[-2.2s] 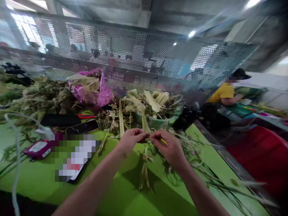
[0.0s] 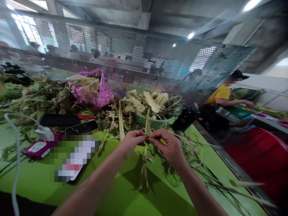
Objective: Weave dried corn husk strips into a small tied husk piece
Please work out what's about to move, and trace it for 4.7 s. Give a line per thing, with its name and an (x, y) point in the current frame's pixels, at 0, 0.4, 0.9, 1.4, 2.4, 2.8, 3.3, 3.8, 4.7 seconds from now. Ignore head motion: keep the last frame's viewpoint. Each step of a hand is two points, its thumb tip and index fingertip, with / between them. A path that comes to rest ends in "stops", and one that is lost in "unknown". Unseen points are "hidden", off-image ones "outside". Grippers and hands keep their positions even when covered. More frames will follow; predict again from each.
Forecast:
dried corn husk strip: (148, 127) (149, 128) (147, 129) (150, 130) (152, 130) (148, 129) (150, 130) (153, 134) (153, 137)

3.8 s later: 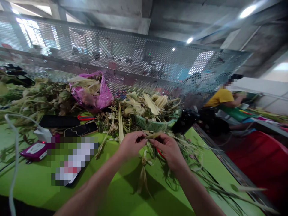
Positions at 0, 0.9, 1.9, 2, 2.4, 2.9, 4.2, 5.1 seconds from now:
dried corn husk strip: (152, 136) (153, 139) (151, 138) (151, 137) (152, 137) (147, 139) (149, 138) (146, 134)
left hand: (148, 140)/(148, 142) (146, 138)/(145, 138) (146, 139)/(143, 139) (146, 139)/(143, 138) (148, 135)/(143, 137) (147, 135)/(143, 138) (148, 140)/(146, 138) (146, 137)/(143, 137)

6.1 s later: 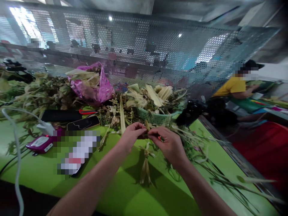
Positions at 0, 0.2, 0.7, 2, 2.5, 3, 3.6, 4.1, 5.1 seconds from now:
dried corn husk strip: (148, 127) (149, 127) (152, 128) (153, 129) (150, 130) (149, 129) (149, 128) (151, 128) (163, 127)
left hand: (149, 130)/(145, 130) (149, 131)/(145, 130) (152, 132)/(149, 131) (152, 132)/(151, 129) (150, 132)/(147, 131) (150, 131)/(147, 130) (150, 132)/(148, 129) (155, 133)/(150, 130) (144, 151)/(146, 148)
right hand: (151, 136)/(149, 136) (151, 136)/(150, 137) (152, 134)/(155, 130) (154, 130)/(154, 133) (153, 133)/(152, 132) (153, 133)/(151, 131) (153, 133)/(152, 131) (155, 131)/(154, 132) (166, 126)/(167, 126)

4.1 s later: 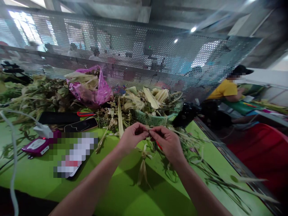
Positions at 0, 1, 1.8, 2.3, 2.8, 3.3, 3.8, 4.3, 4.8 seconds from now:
dried corn husk strip: (148, 130) (159, 128) (151, 129) (149, 129) (150, 130) (149, 130) stops
small tied corn husk figure: (143, 164) (143, 167) (143, 139) (145, 135) (145, 133) (144, 130) stops
left hand: (151, 134)/(147, 131) (141, 152)/(143, 149) (141, 141)/(142, 133) (148, 138)/(147, 132) (144, 137)/(149, 132) (151, 132)/(147, 131) (149, 131)/(144, 134) (151, 133)/(148, 134) (151, 136)/(148, 134)
right hand: (151, 132)/(150, 133) (162, 127)/(163, 127) (157, 129)/(155, 127) (152, 133)/(147, 130) (153, 132)/(154, 130) (152, 133)/(152, 133) (153, 134)/(151, 135) (153, 134)/(152, 133) (152, 133)/(154, 130)

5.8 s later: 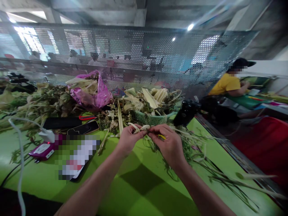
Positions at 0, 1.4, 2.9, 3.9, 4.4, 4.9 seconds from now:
dried corn husk strip: (146, 131) (150, 130) (147, 132) (150, 132) (149, 133) (151, 135)
small tied corn husk figure: (140, 129) (145, 135) (149, 144) (145, 141) (145, 136) (145, 140)
left hand: (148, 132)/(143, 130) (148, 137)/(151, 129) (148, 131)/(148, 132) (152, 135)/(151, 133) (153, 137)/(149, 135) (153, 139)/(149, 135)

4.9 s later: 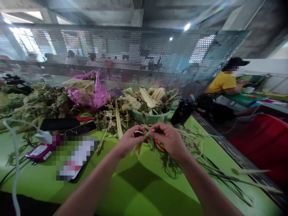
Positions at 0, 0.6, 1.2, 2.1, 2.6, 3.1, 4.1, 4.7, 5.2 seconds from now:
small tied corn husk figure: (142, 139) (143, 139) (141, 139) (141, 138) (143, 134) (136, 136) (136, 141) (121, 127) (123, 130)
thin plant strand: hidden hidden hidden hidden hidden (170, 171) (185, 139) (212, 136) hidden
left hand: (149, 137)/(146, 133) (146, 130)/(144, 132) (147, 131)/(144, 132) (144, 129)/(142, 130) (147, 135)/(145, 135) (142, 131)/(140, 131) (141, 136)/(141, 133) (124, 121)/(124, 120) (125, 120)/(126, 119)
right hand: (150, 132)/(151, 132) (149, 132)/(150, 132) (148, 133)/(149, 131) (147, 132)/(148, 132) (149, 130)/(149, 130) (169, 171)/(170, 172) (183, 132)/(187, 133) (216, 127)/(222, 132) unknown

